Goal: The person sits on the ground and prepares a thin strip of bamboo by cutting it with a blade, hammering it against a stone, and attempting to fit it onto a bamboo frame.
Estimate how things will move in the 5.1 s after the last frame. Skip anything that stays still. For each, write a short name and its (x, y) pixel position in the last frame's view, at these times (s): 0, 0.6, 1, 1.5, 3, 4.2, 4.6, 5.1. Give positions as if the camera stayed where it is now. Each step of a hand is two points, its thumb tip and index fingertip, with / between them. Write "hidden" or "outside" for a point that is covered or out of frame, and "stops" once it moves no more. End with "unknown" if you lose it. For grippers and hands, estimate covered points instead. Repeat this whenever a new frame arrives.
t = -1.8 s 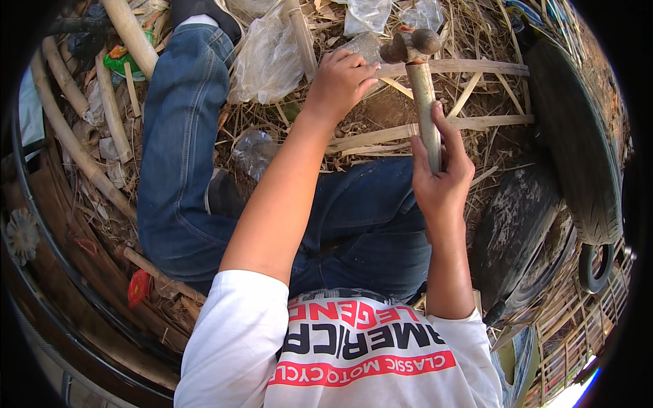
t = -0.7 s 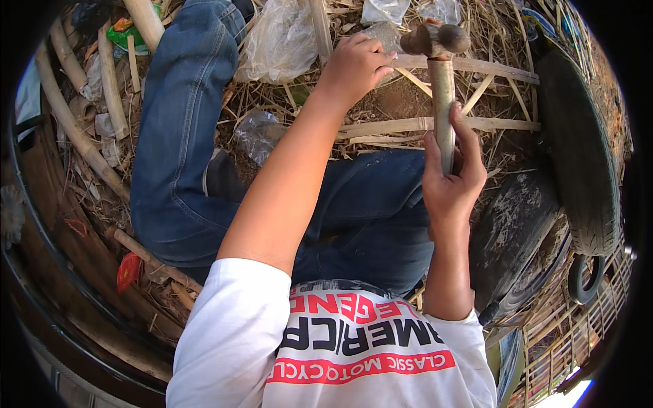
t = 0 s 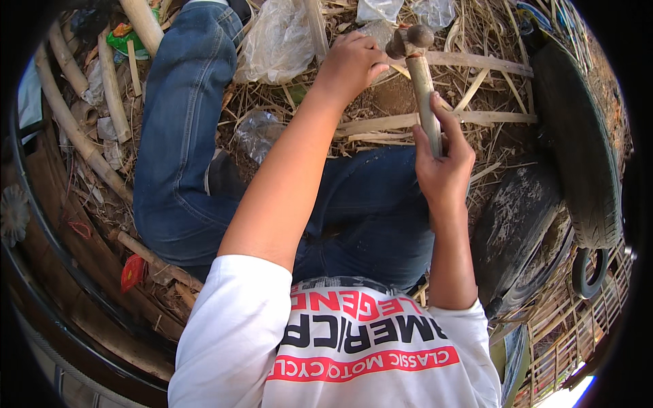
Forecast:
ball-peen hammer with pale handle: (421, 80) (422, 83) (443, 85) (427, 73) (449, 77) (445, 76) (440, 75) (445, 80)
right hand: (423, 128)/(437, 98) (422, 129)/(440, 101) (439, 120)/(452, 105) (434, 98)/(440, 94) (445, 99)/(445, 98) (450, 95)/(450, 93) (442, 96)/(446, 93) (448, 100)/(453, 103)

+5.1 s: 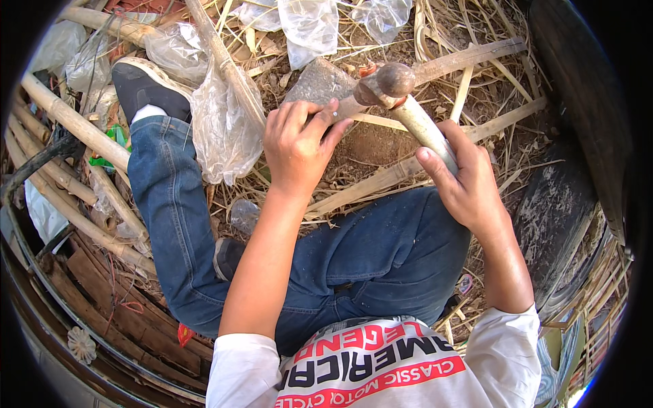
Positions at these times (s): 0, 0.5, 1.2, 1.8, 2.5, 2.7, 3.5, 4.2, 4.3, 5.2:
ball-peen hammer with pale handle: (412, 116) (469, 85) (397, 101) (394, 101) (426, 90) (430, 88) (430, 87) (447, 73) (434, 96) (401, 142)
flat thin bamboo strip: (424, 72) (420, 74) (418, 73) (414, 76) (426, 72) (429, 70) (425, 69) (412, 76) (405, 79) (429, 70)
left hand: (341, 124)/(336, 105) (338, 124)/(337, 103) (336, 123)/(335, 103) (338, 125)/(334, 106) (338, 124)/(334, 105) (335, 123)/(335, 102) (335, 123)/(335, 103) (335, 126)/(335, 104) (335, 126)/(334, 103) (343, 125)/(334, 118)
right hand: (418, 149)/(431, 142) (468, 131)/(471, 108) (418, 135)/(423, 112) (415, 135)/(420, 108) (443, 127)/(440, 102) (448, 130)/(438, 96) (451, 132)/(432, 90) (445, 108)/(447, 108) (435, 137)/(440, 130) (399, 178)/(414, 165)

